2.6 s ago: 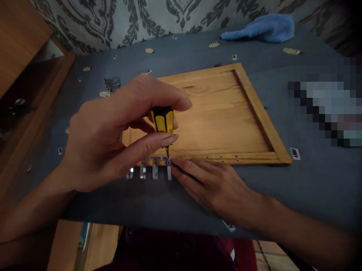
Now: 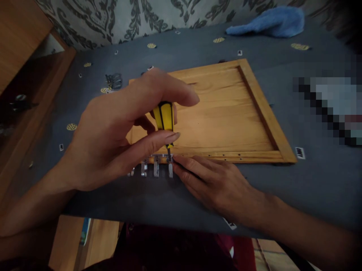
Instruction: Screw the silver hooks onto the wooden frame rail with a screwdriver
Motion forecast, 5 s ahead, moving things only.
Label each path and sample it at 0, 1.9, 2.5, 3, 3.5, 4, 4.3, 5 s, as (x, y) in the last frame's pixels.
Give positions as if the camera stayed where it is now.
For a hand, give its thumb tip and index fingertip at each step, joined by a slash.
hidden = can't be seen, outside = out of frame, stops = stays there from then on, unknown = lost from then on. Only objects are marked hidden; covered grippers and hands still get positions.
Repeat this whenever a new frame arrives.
yellow and black screwdriver: (166, 123) (159, 132) (162, 136) (162, 133) (165, 130) (163, 128) (164, 128) (164, 124)
left hand: (170, 140)/(208, 99) (159, 141)/(184, 114) (155, 149)/(188, 122) (159, 146)/(188, 121) (179, 140)/(194, 117) (174, 137)/(199, 94) (185, 146)/(191, 105) (174, 138)/(186, 101)

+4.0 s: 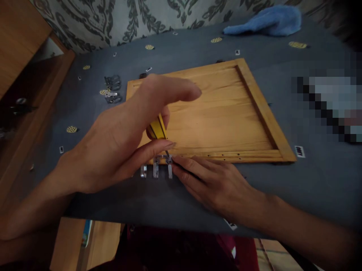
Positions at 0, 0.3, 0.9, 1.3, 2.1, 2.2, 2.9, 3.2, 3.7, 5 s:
yellow and black screwdriver: (159, 129) (161, 130) (161, 125) (164, 129) (151, 120) (137, 106) (160, 124) (156, 126) stops
left hand: (172, 139)/(195, 96) (183, 147)/(186, 106) (171, 140)/(182, 102) (176, 145)/(187, 107) (161, 134)/(179, 93) (155, 122)/(161, 67) (167, 138)/(186, 105) (169, 136)/(187, 103) (163, 133)/(179, 110) (172, 136)/(184, 68)

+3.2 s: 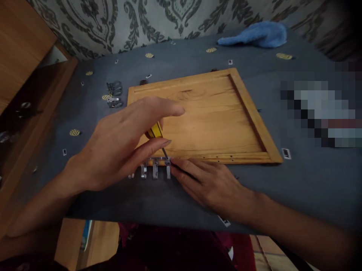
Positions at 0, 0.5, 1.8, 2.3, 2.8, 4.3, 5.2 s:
yellow and black screwdriver: (157, 131) (156, 132) (158, 131) (161, 132) (162, 134) (164, 142) (150, 141)
left hand: (168, 140)/(183, 113) (163, 137)/(177, 118) (171, 140)/(180, 86) (172, 143)/(180, 114) (169, 148)/(185, 115) (176, 153)/(188, 128) (153, 156)/(175, 123)

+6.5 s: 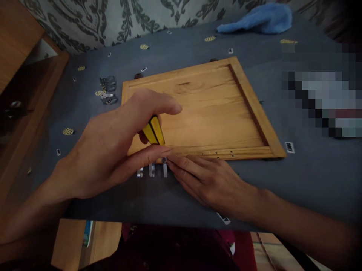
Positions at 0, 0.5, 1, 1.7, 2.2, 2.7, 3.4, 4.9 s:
yellow and black screwdriver: (155, 133) (145, 128) (152, 132) (160, 136) (149, 131) (156, 137) (156, 136) (158, 143)
left hand: (166, 147)/(175, 111) (158, 142)/(171, 104) (156, 144)/(175, 110) (162, 150)/(179, 111) (153, 143)/(171, 108) (164, 149)/(175, 113) (168, 146)/(177, 118) (177, 159)/(178, 132)

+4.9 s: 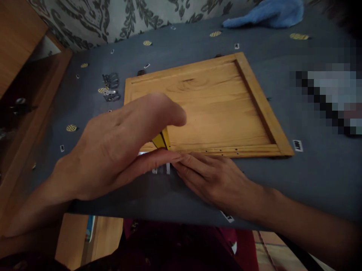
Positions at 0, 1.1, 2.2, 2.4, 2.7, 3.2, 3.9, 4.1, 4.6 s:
yellow and black screwdriver: (162, 139) (161, 130) (158, 132) (163, 135) (156, 129) (157, 128) (151, 126) (154, 129) (156, 134)
left hand: (181, 155)/(184, 127) (166, 142)/(187, 111) (165, 145)/(184, 112) (175, 146)/(188, 119) (170, 134)/(183, 112) (166, 135)/(182, 109) (161, 139)/(196, 100) (165, 138)/(199, 104) (162, 144)/(185, 111)

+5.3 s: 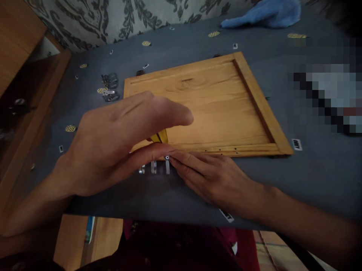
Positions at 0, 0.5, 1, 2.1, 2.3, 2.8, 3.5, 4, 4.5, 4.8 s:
yellow and black screwdriver: (161, 136) (162, 134) (164, 139) (154, 126) (155, 126) (165, 140) (159, 134) (163, 142) (164, 137) (160, 134)
left hand: (174, 144)/(191, 121) (171, 142)/(187, 110) (176, 147)/(195, 119) (165, 141)/(193, 97) (164, 139)/(188, 94) (177, 151)/(196, 118) (175, 143)/(190, 115) (177, 149)/(196, 120) (176, 142)/(194, 110) (168, 144)/(191, 107)

